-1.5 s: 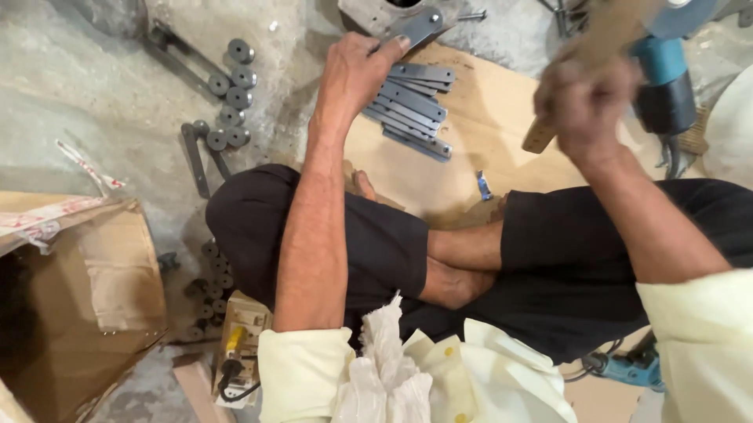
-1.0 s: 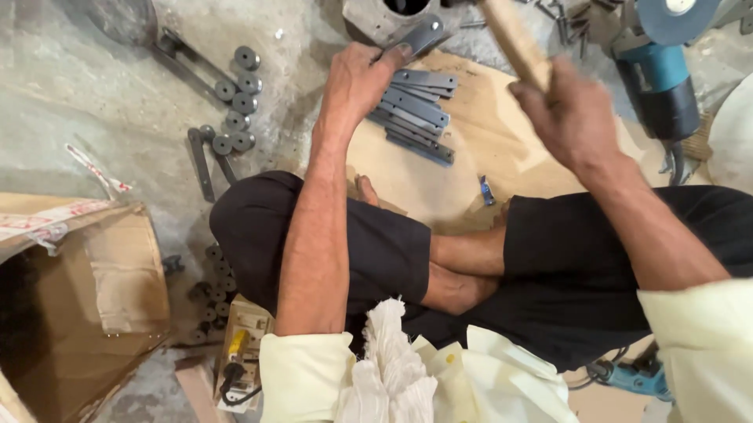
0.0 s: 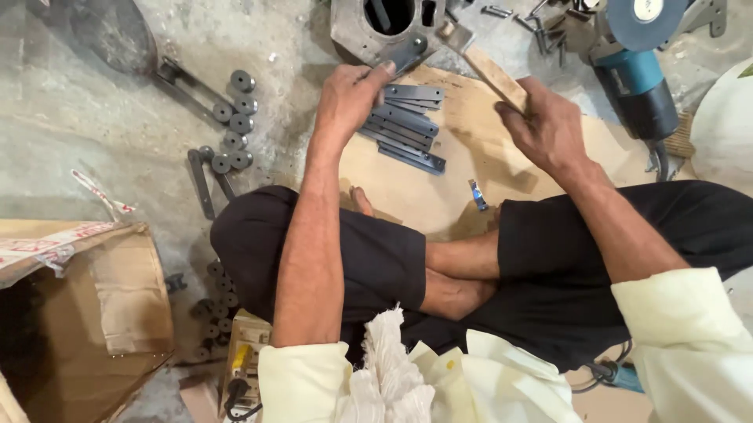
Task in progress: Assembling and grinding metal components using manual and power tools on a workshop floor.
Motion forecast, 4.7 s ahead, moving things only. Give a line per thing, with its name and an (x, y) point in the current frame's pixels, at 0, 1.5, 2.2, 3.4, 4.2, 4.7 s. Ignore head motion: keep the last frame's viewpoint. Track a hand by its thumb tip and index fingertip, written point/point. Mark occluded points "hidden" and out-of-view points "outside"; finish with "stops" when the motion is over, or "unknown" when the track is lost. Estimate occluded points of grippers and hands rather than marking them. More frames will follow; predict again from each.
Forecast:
wooden-handled hammer: (500, 82) (504, 110) stops
left hand: (388, 65)/(375, 101) outside (383, 42)/(370, 42) (387, 63)/(396, 85) stops
right hand: (496, 110)/(511, 97) outside (429, 105)/(423, 98) (499, 8)/outside unknown

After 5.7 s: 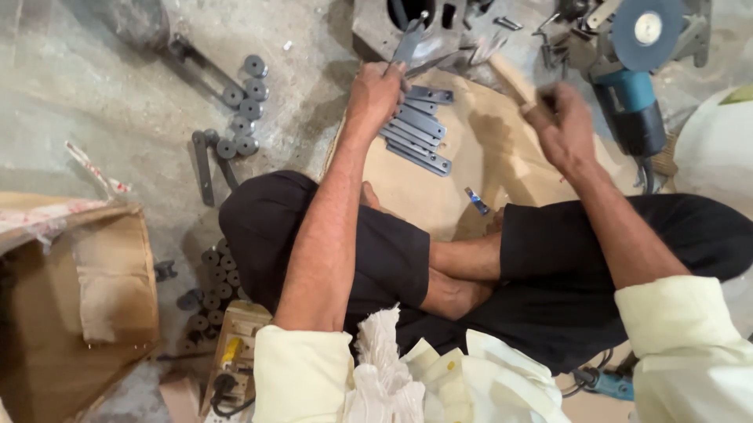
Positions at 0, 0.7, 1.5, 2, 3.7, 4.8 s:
wooden-handled hammer: (526, 98) (546, 47) (501, 124) (504, 124) (504, 124) (511, 66)
flat metal strip with holes: (405, 52) (408, 48) (364, 37) (347, 26) (398, 64) (409, 53)
left hand: (401, 59)/(405, 87) (403, 58)/(408, 88) (349, 3)/(369, 39) outside/(355, 32) (396, 60)/(393, 72) (396, 56)/(396, 85)
right hand: (523, 111)/(538, 102) (528, 31)/(532, 21) (491, 131)/(510, 117) (351, 83)/(352, 74) unknown

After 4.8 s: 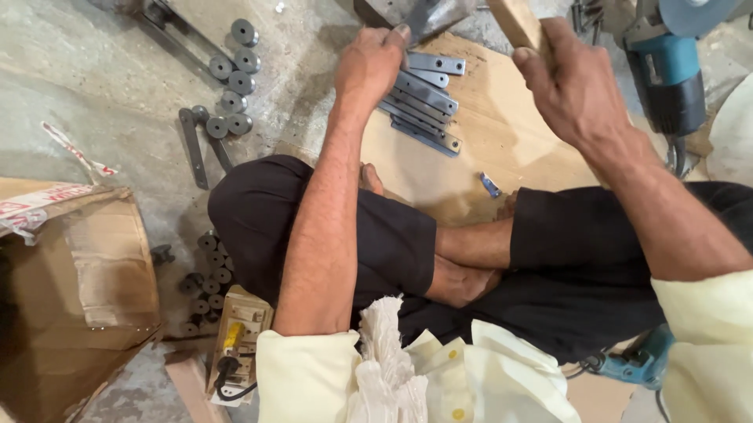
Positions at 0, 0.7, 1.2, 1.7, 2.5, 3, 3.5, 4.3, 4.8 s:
wooden-handled hammer: (529, 41) (520, 34) (550, 45) (569, 41) (503, 50) (507, 54) (499, 63) (559, 38) (545, 64)
flat metal strip with holes: (414, 24) (406, 19) (408, 11) (404, 7) (409, 13) (409, 13) (409, 17) (411, 5) (427, 17)
left hand: (400, 27)/(400, 61) (398, 21)/(400, 58) (400, 20)/(401, 56) (399, 15)/(402, 50) (405, 19)/(406, 51) (405, 20)/(408, 58) (403, 23)/(409, 64) (405, 19)/(410, 63) (414, 9)/(423, 27)
right hand: (530, 55)/(539, 58) (513, 44)/(522, 30) (530, 32)/(533, 32) (528, 17)/(538, 17) (494, 69)/(510, 85) (507, 61)/(524, 38) (494, 89)/(516, 91) (549, 57)/(550, 53) (549, 108)/(570, 98)

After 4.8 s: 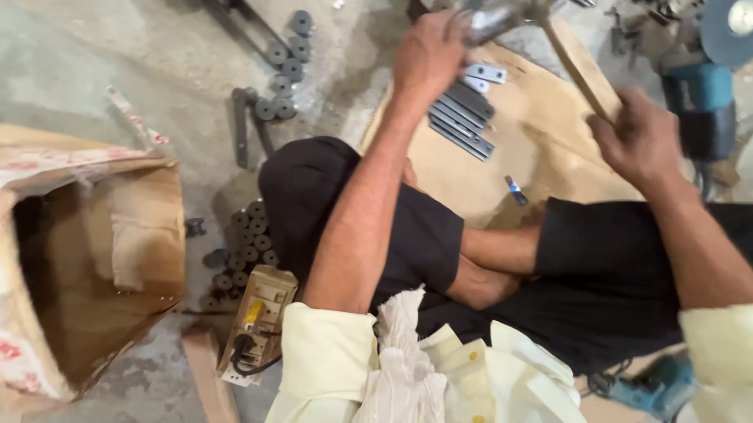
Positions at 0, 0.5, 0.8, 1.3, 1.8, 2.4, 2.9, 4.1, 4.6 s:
wooden-handled hammer: (588, 76) (542, 136) (559, 124) stops
flat metal strip with holes: (476, 24) outside outside outside (511, 2) (522, 13) (512, 30) (464, 49) (468, 43)
metal rivet pin: hidden hidden hidden hidden outside outside (547, 2) hidden (490, 16)
round metal roller: (299, 49) (299, 49) (299, 49) (409, 27) outside outside (549, 7) hidden (488, 22)
left hand: (465, 15)/(471, 33) outside outside/(476, 2) outside/(485, 15) outside/(504, 46) outside/(499, 62) (509, 8)/(505, 66) (462, 36)/(455, 60) (467, 40)/(464, 68)
right hand: (587, 120)/(609, 112) (531, 134)/(541, 119) (329, 79)/(315, 42) (409, 80)/(413, 57) (595, 5)/outside (567, 15)/outside (547, 25)/outside (460, 91)/(465, 79) (506, 94)/(506, 83)

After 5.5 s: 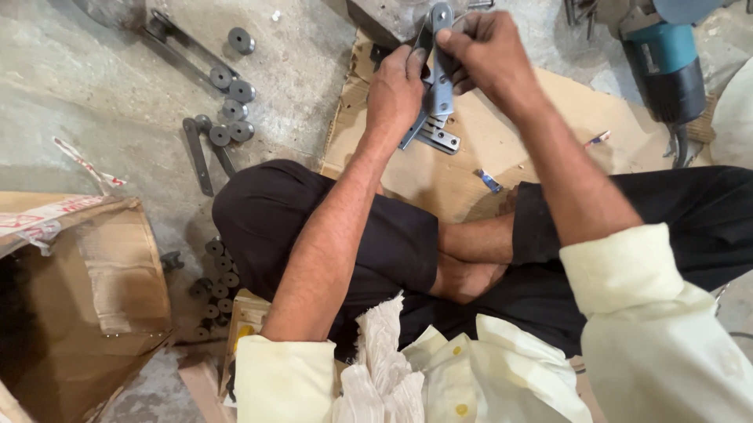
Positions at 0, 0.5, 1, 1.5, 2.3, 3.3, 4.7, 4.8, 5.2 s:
teal angle grinder: (661, 53) (661, 53) (663, 61) (704, 18) outside (571, 24) (558, 30) (559, 26) (557, 35)
flat metal strip with holes: (420, 49) (422, 49) (417, 45) (462, 22) (437, 22) (430, 33) stops
metal rivet pin: (443, 14) (450, 12) (446, 12) outside outside hidden hidden hidden hidden
flat metal strip with holes: (441, 61) (427, 36) (419, 35) (463, 14) (436, 15) (429, 27) stops
left hand: (417, 54)/(418, 66) (428, 46)/(406, 40) (409, 46)/(409, 67) (442, 32)/(444, 53) (419, 25)/(420, 45) (411, 25)/(411, 43) (410, 23)/(406, 41) (410, 23)/(408, 40) (410, 25)/(404, 44)
right hand: (439, 33)/(445, 54) (454, 22)/(442, 51) (655, 99)/(703, 65) (742, 8)/(644, 46) outside (552, 67)/(606, 10) (541, 74)/(584, 4) (536, 66)/outside (539, 76)/(586, 11)

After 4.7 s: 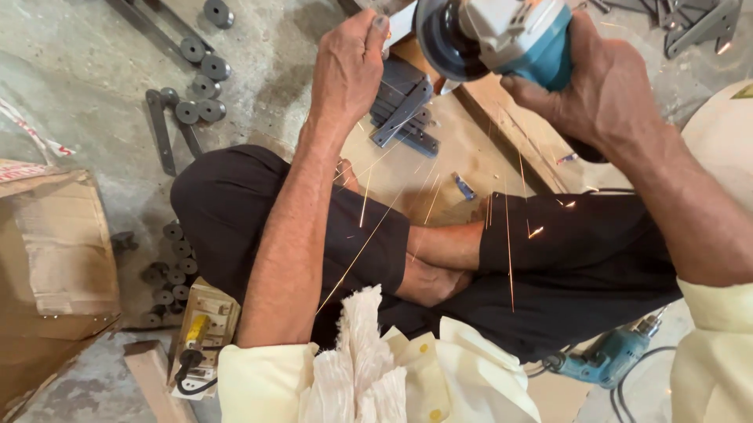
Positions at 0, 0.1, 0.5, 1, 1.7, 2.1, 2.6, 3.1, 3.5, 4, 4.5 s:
wooden-handled hammer: (508, 132) (508, 132) (508, 132) (508, 132) (508, 132) (508, 132) (508, 132) (508, 132) (508, 132) (509, 125) (662, 42)
teal angle grinder: (535, 49) (538, 45) (536, 53) (573, 46) (558, 55) (709, 69) (680, 130) (688, 140) (675, 102) stops
flat metal strip with holes: (397, 32) (398, 29) (400, 32) (407, 29) (408, 30) (425, 29) (427, 27) (422, 35) (427, 25) (416, 20) (415, 15)
metal rivet pin: hidden hidden hidden hidden hidden (453, 0) outside outside outside outside outside
flat metal strip with holes: (397, 26) (398, 24) (400, 26) (406, 23) (407, 24) (423, 23) (425, 18) (415, 22) (427, 18) (414, 14) (414, 9)
left hand: (383, 16)/(378, 35) (383, 16)/(380, 34) (383, 18)/(375, 38) (382, 19)/(377, 35) (386, 21)/(382, 35) (399, 26)/(396, 55) (407, 31)/(405, 60) (398, 21)/(391, 62) (411, 26)/(404, 61) (395, 27)/(387, 62) (394, 18)/(385, 52)
right hand: (514, 91)/(565, 24) (510, 83)/(569, 18) (512, 93)/(566, 32) (541, 77)/(597, 32) (527, 94)/(575, 36) (683, 79)/(679, 61) (685, 130)/(620, 145) (628, 174)/(642, 170) (649, 179)/(672, 170) (504, 139)/(525, 108) (595, 73)/(600, 51)

